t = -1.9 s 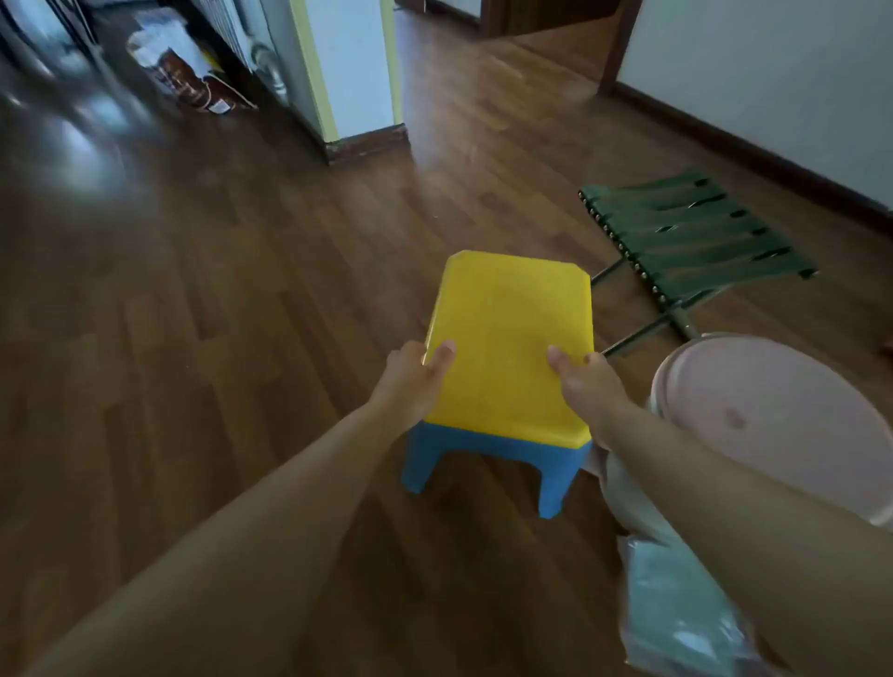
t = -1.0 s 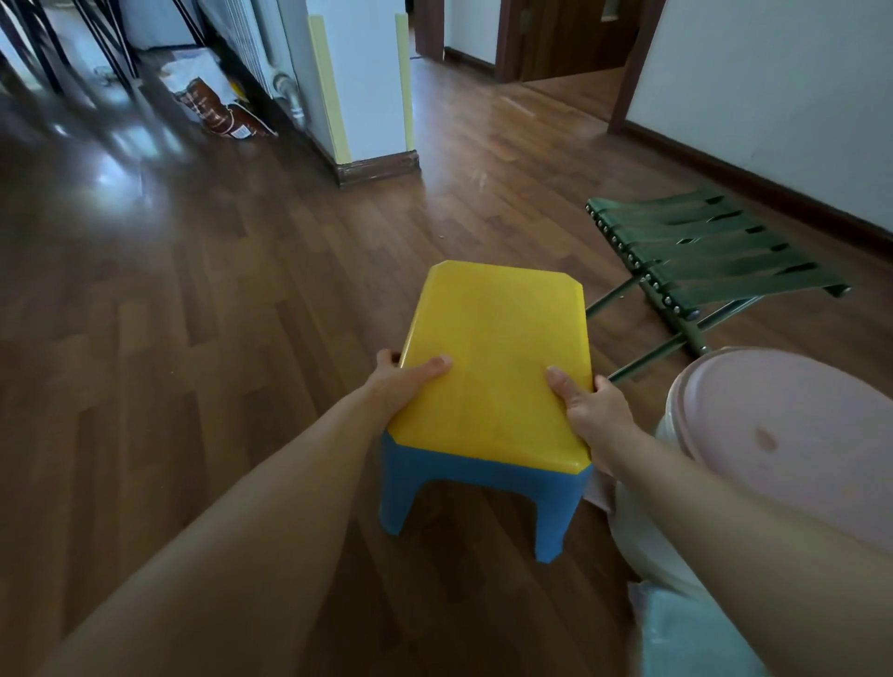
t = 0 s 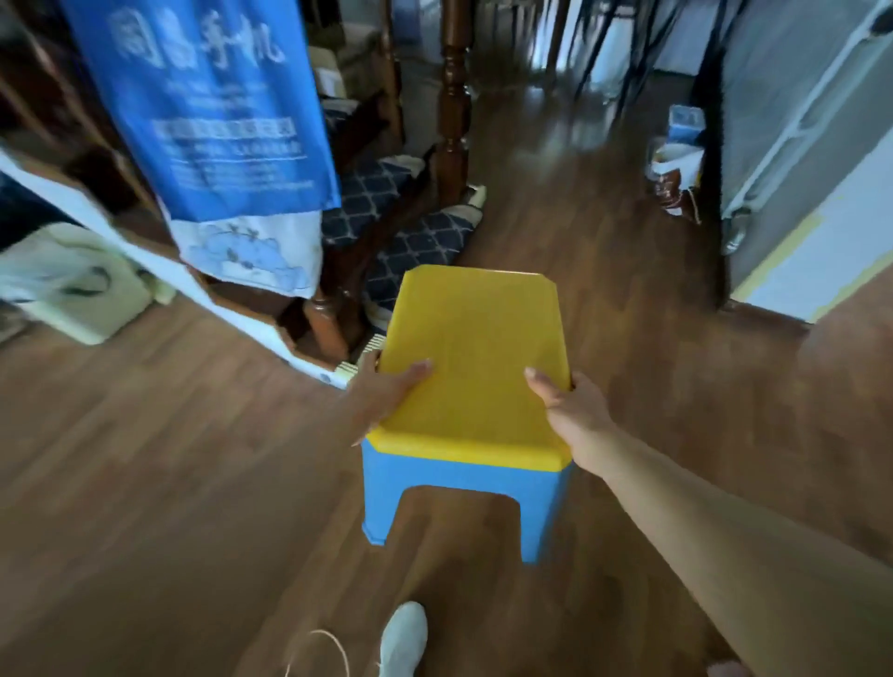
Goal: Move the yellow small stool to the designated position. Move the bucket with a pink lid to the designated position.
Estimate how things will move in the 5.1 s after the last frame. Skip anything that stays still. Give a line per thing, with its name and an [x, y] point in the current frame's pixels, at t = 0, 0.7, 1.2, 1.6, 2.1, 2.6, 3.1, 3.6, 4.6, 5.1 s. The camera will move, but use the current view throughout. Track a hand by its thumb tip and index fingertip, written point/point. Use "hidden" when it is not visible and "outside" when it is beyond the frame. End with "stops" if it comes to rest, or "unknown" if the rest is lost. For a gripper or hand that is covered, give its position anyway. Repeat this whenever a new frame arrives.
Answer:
yellow stool with blue legs: [470, 391] outside outside outside outside outside [13, 371] [13, 371] [13, 371] hidden
left hand: [430, 357]/[387, 351] outside outside outside outside outside outside outside outside [55, 73]/[93, 89]
right hand: [526, 364]/[535, 369] outside outside outside outside outside/[4, 330] outside outside outside [64, 99]/[111, 101]

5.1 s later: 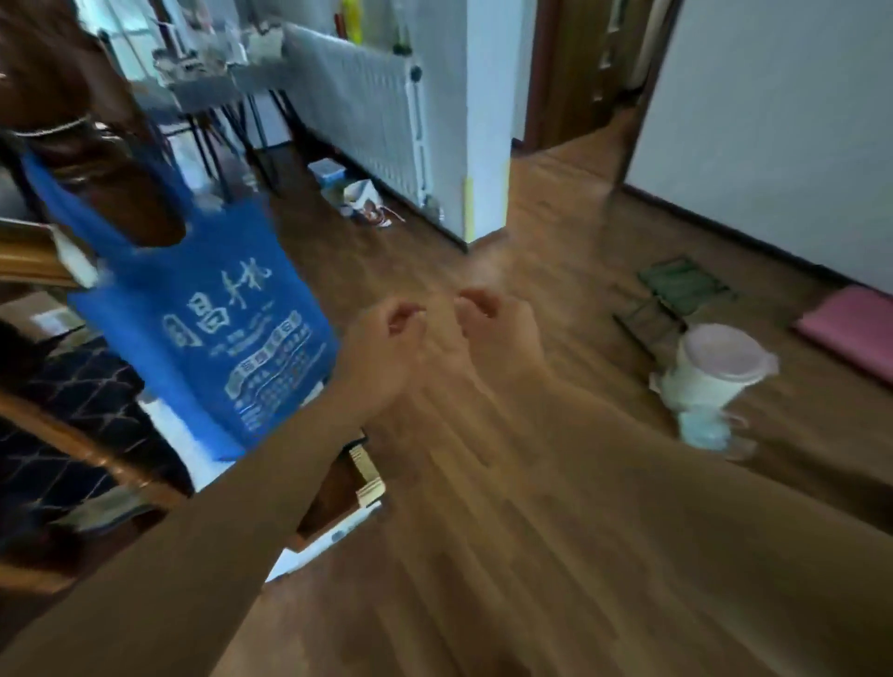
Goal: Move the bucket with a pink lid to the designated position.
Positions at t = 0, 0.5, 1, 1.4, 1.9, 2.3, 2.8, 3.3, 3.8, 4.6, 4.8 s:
bucket with pink lid: [716, 367] [716, 367] [716, 367] [716, 367] [716, 367] [716, 367] [715, 361] [727, 340] [741, 271] [683, 272] [658, 329]
left hand: [421, 310]/[427, 307] [700, 240]/[702, 244] [805, 234]/[800, 243] [826, 226]/[817, 237] [803, 250]/[797, 258] [735, 323]/[725, 331] [713, 345]/[679, 338] [722, 325]/[681, 320] [734, 246]/[678, 252] [689, 239]/[639, 272] [684, 294]/[638, 364]
right hand: [460, 307]/[450, 300] [746, 247]/[735, 247] [859, 243]/[847, 244] [872, 235]/[863, 239] [832, 260]/[826, 265] [784, 335]/[783, 337] [748, 346]/[759, 348] [760, 321]/[771, 323] [778, 236]/[786, 238] [714, 194]/[686, 191] [683, 237]/[641, 226]

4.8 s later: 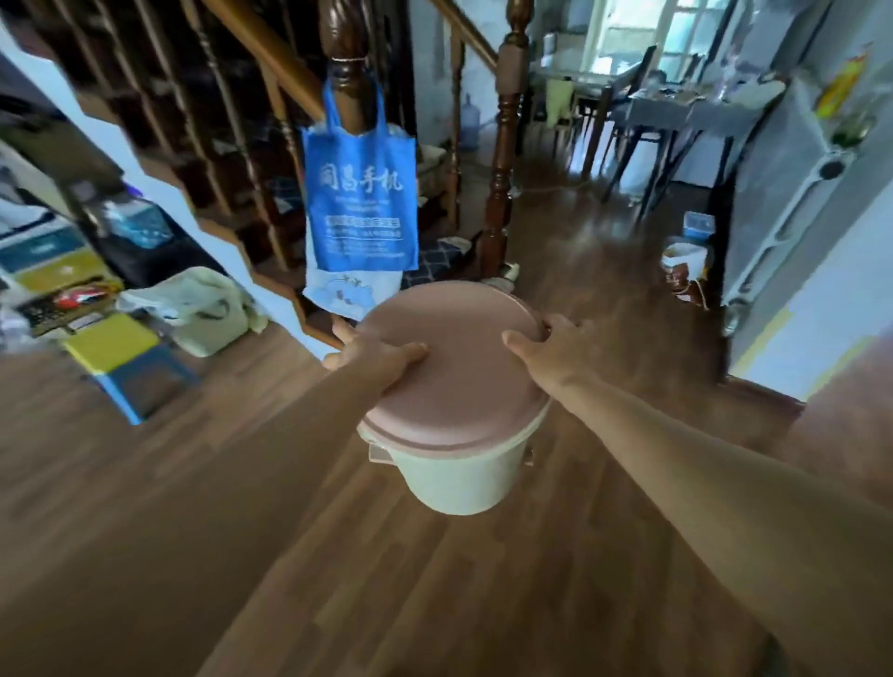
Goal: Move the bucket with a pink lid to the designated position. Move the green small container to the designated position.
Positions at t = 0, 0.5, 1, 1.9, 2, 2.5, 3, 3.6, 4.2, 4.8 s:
bucket with pink lid: [455, 391] [186, 376] [64, 324] outside outside outside [13, 393] [20, 391] outside outside
left hand: [429, 342]/[350, 330] [134, 333]/[31, 350] [7, 300]/outside outside outside outside outside [0, 387]/outside outside outside
right hand: [504, 327]/[542, 320] [212, 302]/[261, 293] [74, 265]/[113, 258] outside outside outside [25, 369]/[46, 360] [32, 367]/[42, 365] outside outside

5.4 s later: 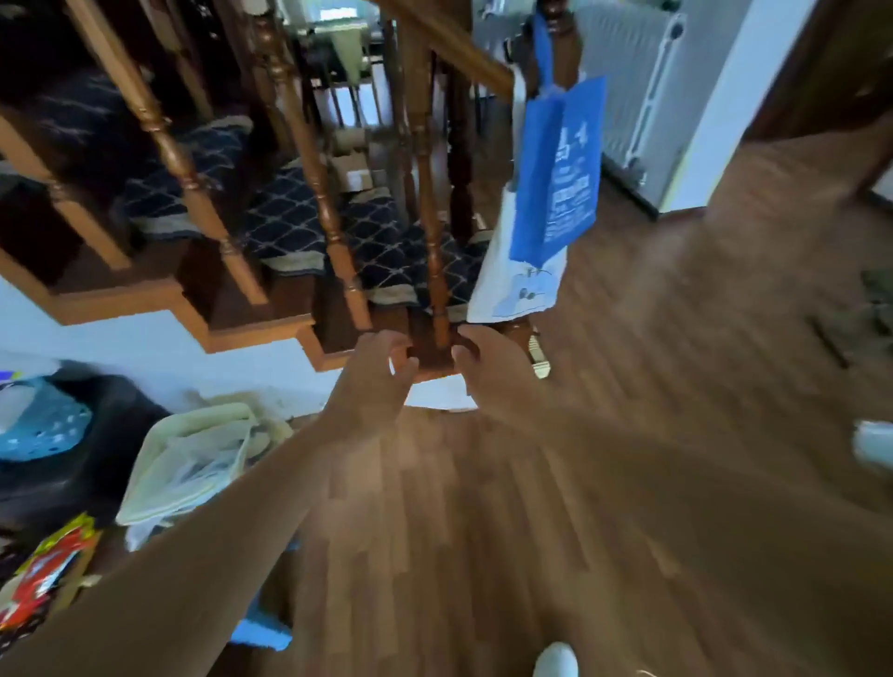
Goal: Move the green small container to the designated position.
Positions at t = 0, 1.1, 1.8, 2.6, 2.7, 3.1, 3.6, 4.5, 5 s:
small green container in clear plastic bag: [875, 442] [875, 442] [875, 442] [875, 442] [875, 442] [875, 442] [872, 439] outside outside
left hand: [412, 354]/[406, 337] outside outside outside outside [887, 416]/[876, 414] [879, 435]/[847, 437] outside/[879, 318] outside/[883, 253]
right hand: [456, 341]/[455, 329] outside outside outside outside outside [878, 438]/[875, 424] outside outside

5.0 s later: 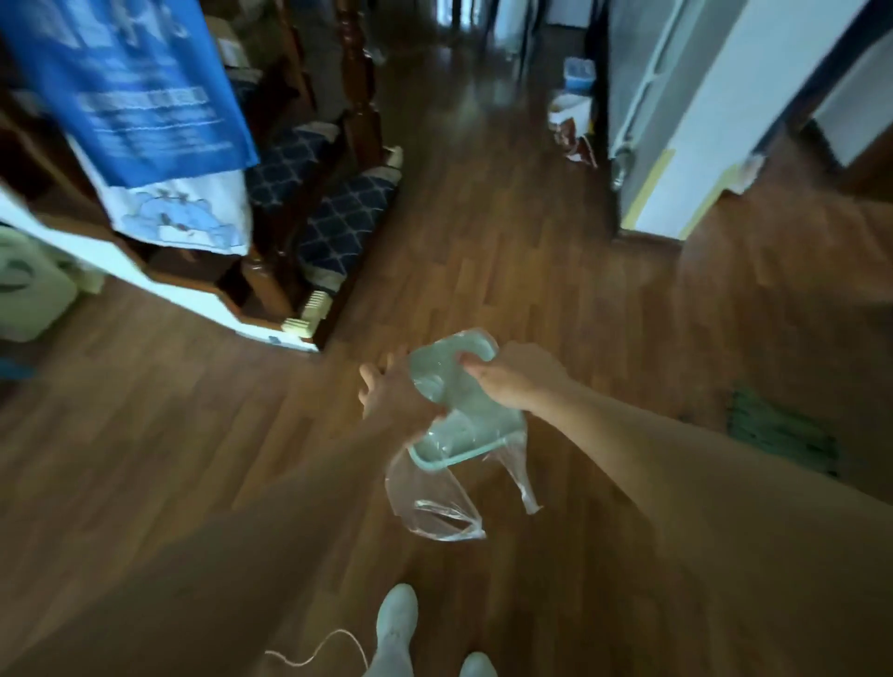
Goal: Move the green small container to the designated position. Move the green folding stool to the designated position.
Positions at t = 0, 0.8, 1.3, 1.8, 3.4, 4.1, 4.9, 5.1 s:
small green container in clear plastic bag: [463, 398] outside outside outside outside outside hidden hidden
left hand: [445, 403]/[407, 342] outside outside outside outside outside outside outside
right hand: [452, 349]/[500, 393] outside outside outside outside/[2, 384] outside unknown

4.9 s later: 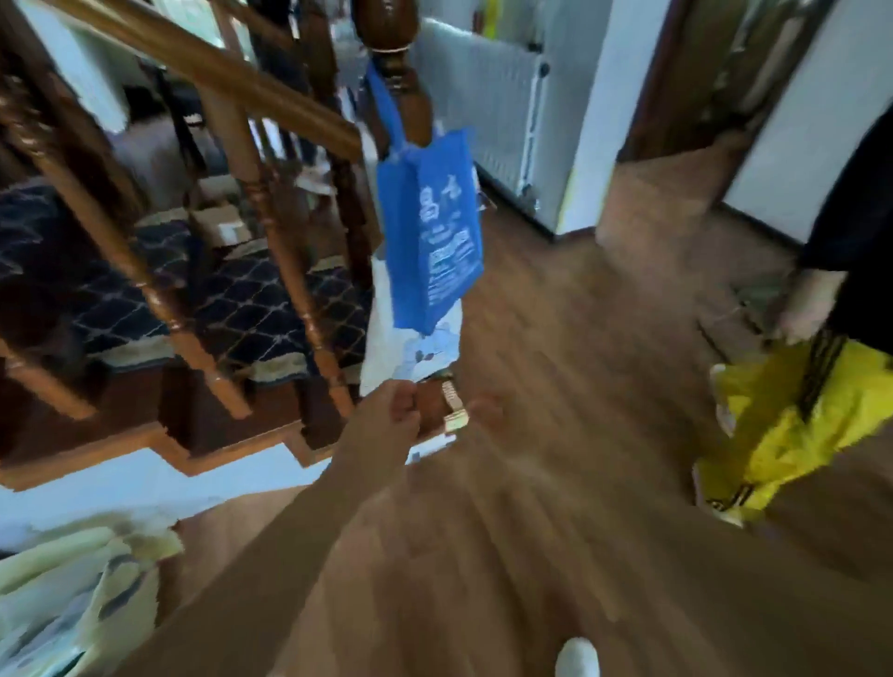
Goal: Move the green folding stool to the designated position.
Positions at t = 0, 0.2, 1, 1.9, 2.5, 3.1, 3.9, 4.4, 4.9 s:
green folding stool: [754, 307] [754, 307] [754, 307] [754, 307] [754, 307] [756, 307] [757, 259] [752, 202] [746, 218]
left hand: [414, 410]/[420, 395] [565, 357]/[566, 338] [782, 214]/[784, 210] [867, 194]/[859, 196] [808, 250]/[793, 251] [756, 300]/[738, 294] [759, 223]/[740, 236] [763, 155]/[749, 175] [782, 159]/[769, 191]

